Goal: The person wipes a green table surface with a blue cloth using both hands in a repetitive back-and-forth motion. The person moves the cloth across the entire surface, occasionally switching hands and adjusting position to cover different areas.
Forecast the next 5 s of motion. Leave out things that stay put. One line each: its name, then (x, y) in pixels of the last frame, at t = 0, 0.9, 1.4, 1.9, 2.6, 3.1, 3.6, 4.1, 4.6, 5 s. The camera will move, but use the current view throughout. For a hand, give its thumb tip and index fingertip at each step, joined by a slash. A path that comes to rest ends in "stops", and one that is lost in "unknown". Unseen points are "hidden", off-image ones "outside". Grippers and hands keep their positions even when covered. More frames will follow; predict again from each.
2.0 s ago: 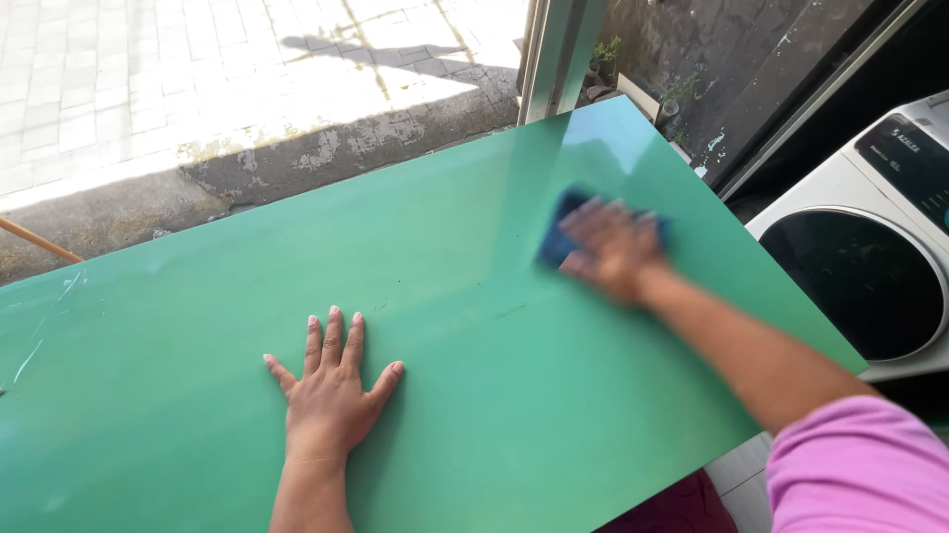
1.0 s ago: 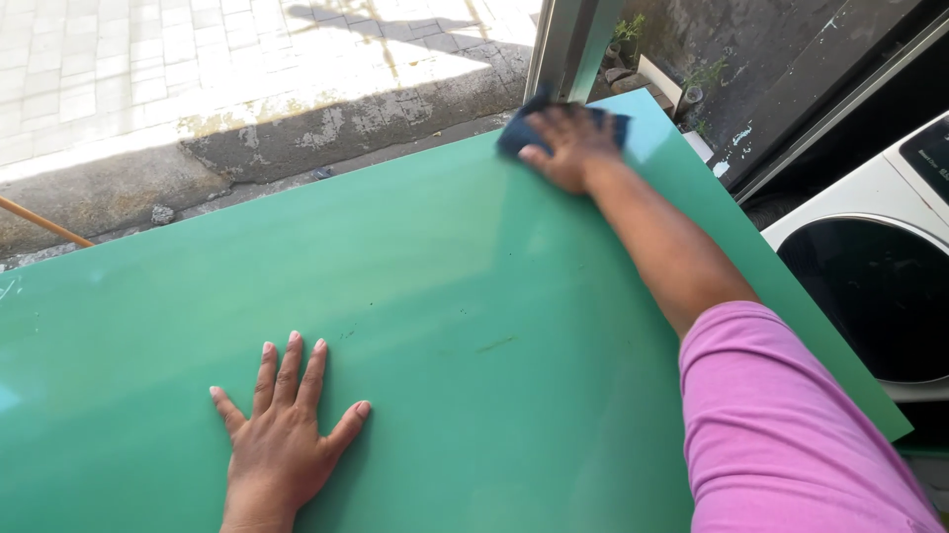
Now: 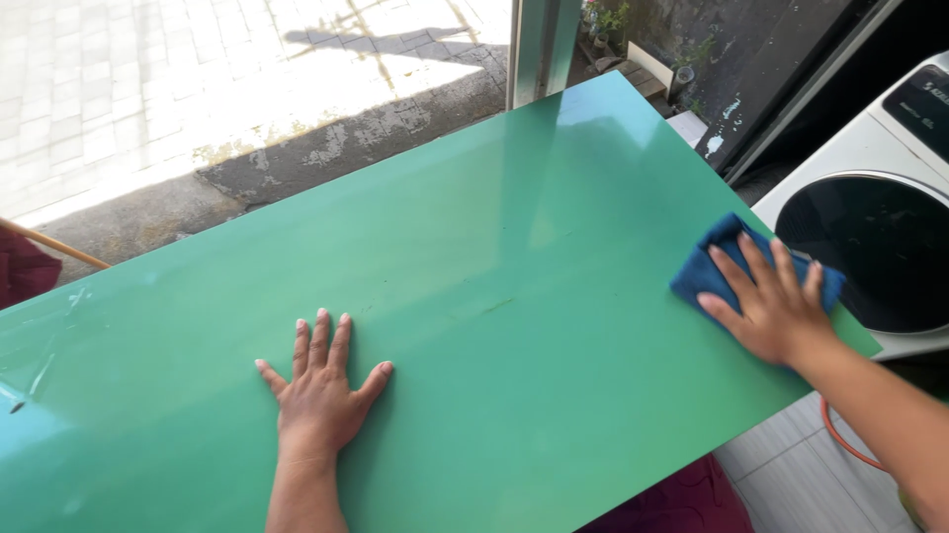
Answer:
blue cloth: (756, 278) (518, 143) (485, 177) (565, 350) (648, 361) (816, 344) (452, 496) (494, 509) outside outside
left hand: (388, 365)/(343, 317) (387, 361)/(346, 315) (385, 363)/(346, 318) (368, 360)/(339, 322) outside outside/(275, 524) outside/(371, 493) (563, 520)/(537, 440) outside/(401, 474) outside
right hand: (704, 302)/(712, 246) (467, 161)/(489, 129) (431, 201)/(447, 164) (527, 393)/(518, 334) (584, 389)/(598, 334) (751, 333)/(786, 297) (441, 502)/(438, 461) (564, 372)/(564, 349) stops

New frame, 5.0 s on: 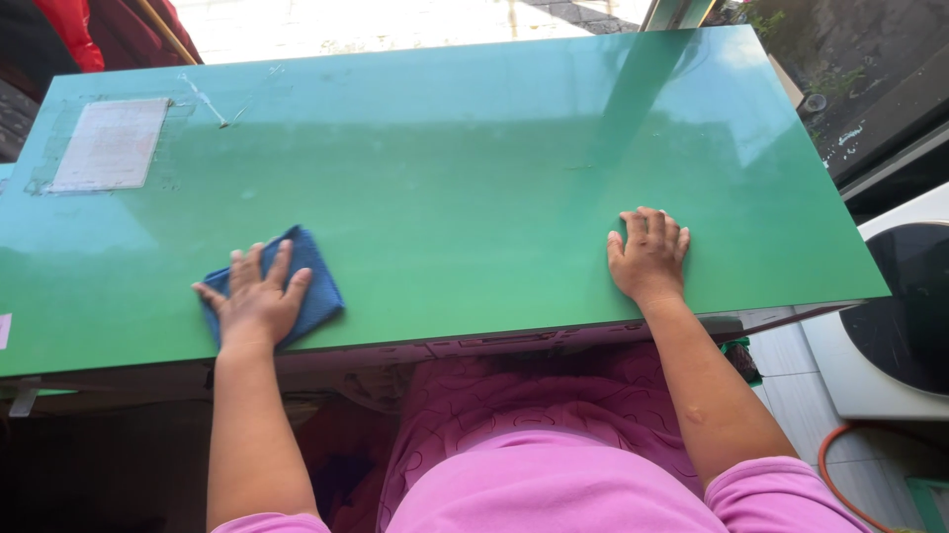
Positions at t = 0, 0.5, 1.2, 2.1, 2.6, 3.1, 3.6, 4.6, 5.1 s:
blue cloth: (273, 292) (297, 291) (225, 297) (474, 262) (424, 184) (339, 198) (420, 278) (279, 238) (220, 209)
left hand: (318, 269)/(303, 244) (336, 281)/(320, 252) (272, 278)/(237, 254) (516, 278)/(501, 227) (472, 189)/(448, 154) (388, 192)/(358, 164) (442, 283)/(434, 244) (325, 229)/(291, 204) (275, 186)/(225, 176)
right hand: (614, 236)/(625, 220) (614, 236)/(626, 219) (614, 235)/(628, 220) (611, 235)/(629, 219) (607, 232)/(628, 210) (609, 231)/(627, 208) (609, 230)/(628, 209) (471, 224)/(490, 183) (470, 223)/(488, 176)

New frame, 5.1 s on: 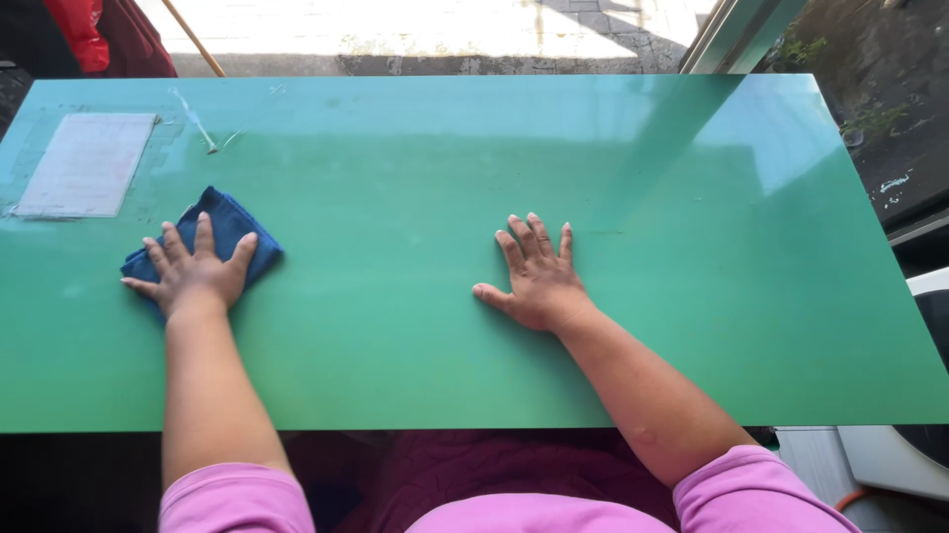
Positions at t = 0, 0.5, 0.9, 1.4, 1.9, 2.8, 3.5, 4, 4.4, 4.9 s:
blue cloth: (202, 252) (286, 192) (489, 172) (360, 112) (431, 99) (404, 327) (373, 354) (502, 239) (501, 359) (595, 367)
left hand: (263, 231)/(211, 212) (336, 192)/(308, 163) (520, 186)/(507, 143) (407, 112)/(369, 86) (480, 108)/(451, 75) (442, 350)/(431, 289) (284, 356)/(261, 316) (279, 361)/(252, 328) (285, 363)/(255, 327) (276, 359)/(249, 324)
right hand: (478, 288)/(503, 232) (479, 285)/(502, 231) (482, 287)/(503, 231) (482, 284)/(504, 225) (484, 283)/(506, 224) (482, 279)/(496, 234) (454, 271)/(462, 250) (426, 261)/(450, 221) (454, 403)/(456, 335) (548, 395)/(557, 334)

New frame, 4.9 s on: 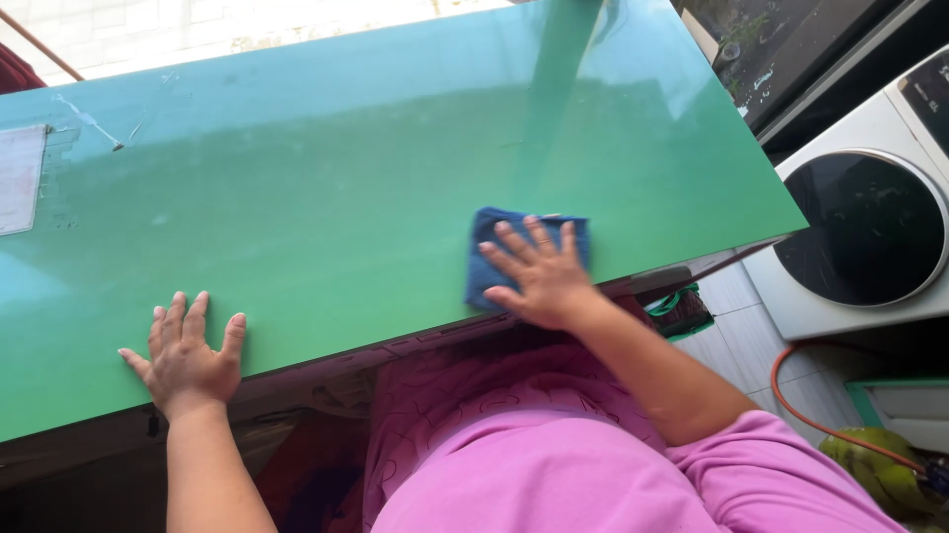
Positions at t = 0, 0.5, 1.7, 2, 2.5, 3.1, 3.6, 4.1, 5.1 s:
blue cloth: (528, 262) (576, 247) (611, 254) (741, 193) (669, 171) (592, 151) (587, 152) (639, 14) (512, 114)
left hand: (239, 318)/(204, 298) (240, 317)/(206, 300) (390, 257)/(364, 220) (374, 221)/(345, 192) (410, 196)/(376, 161) (408, 199)/(375, 163) stops
right hand: (492, 290)/(489, 241) (536, 266)/(545, 222) (586, 265)/(593, 218) (693, 174)/(729, 157) (631, 172)/(646, 137) (562, 161)/(564, 123) (564, 164)/(559, 124) (600, 7)/outside (498, 127)/(485, 91)

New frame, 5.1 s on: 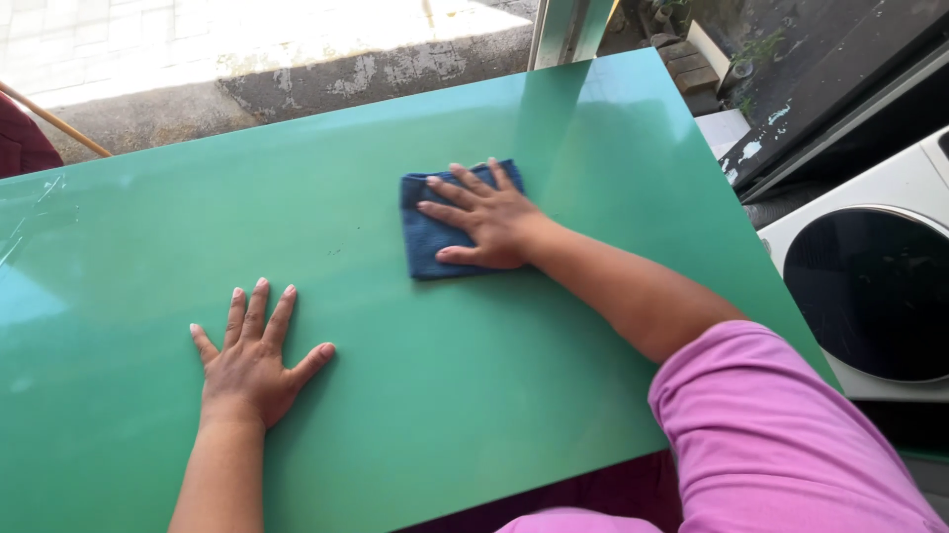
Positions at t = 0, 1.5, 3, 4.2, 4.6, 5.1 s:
blue cloth: (464, 219) (790, 381) (346, 379) (185, 528) (198, 368) (187, 357)
left hand: (331, 347)/(291, 294) (217, 471)/(180, 415) outside/(4, 521) outside/(19, 510) outside/(11, 512) outside
right hand: (442, 246)/(429, 194) (730, 356)/(773, 328) (304, 427)/(318, 349) outside/(136, 527) (160, 435)/(163, 363) (153, 426)/(142, 360)

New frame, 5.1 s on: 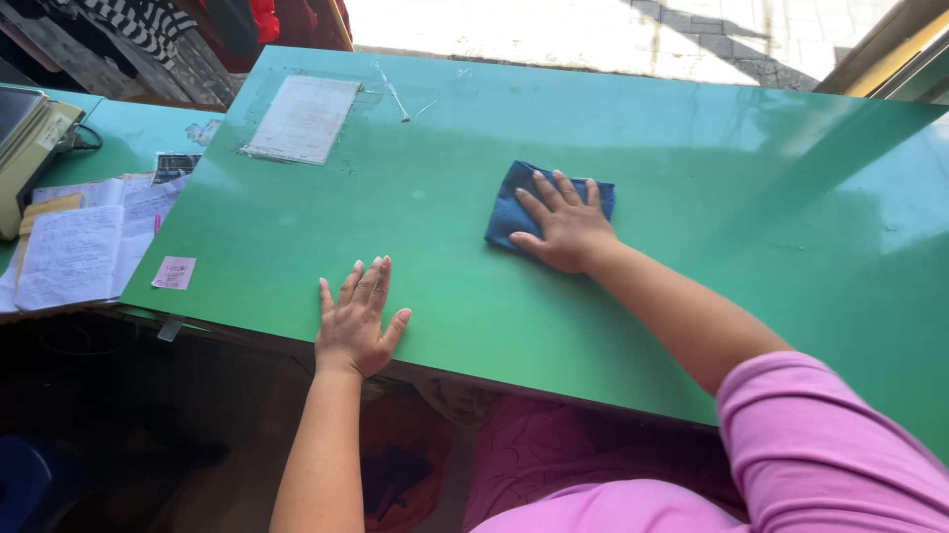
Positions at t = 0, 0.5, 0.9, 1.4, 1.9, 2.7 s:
blue cloth: (549, 212) (521, 201) (488, 311) (563, 84) (483, 211) (462, 263)
right hand: (508, 250)/(508, 202) (488, 238)/(480, 195) (503, 346)/(459, 315) (525, 88)/(546, 61) (477, 242)/(450, 206) (443, 293)/(427, 246)

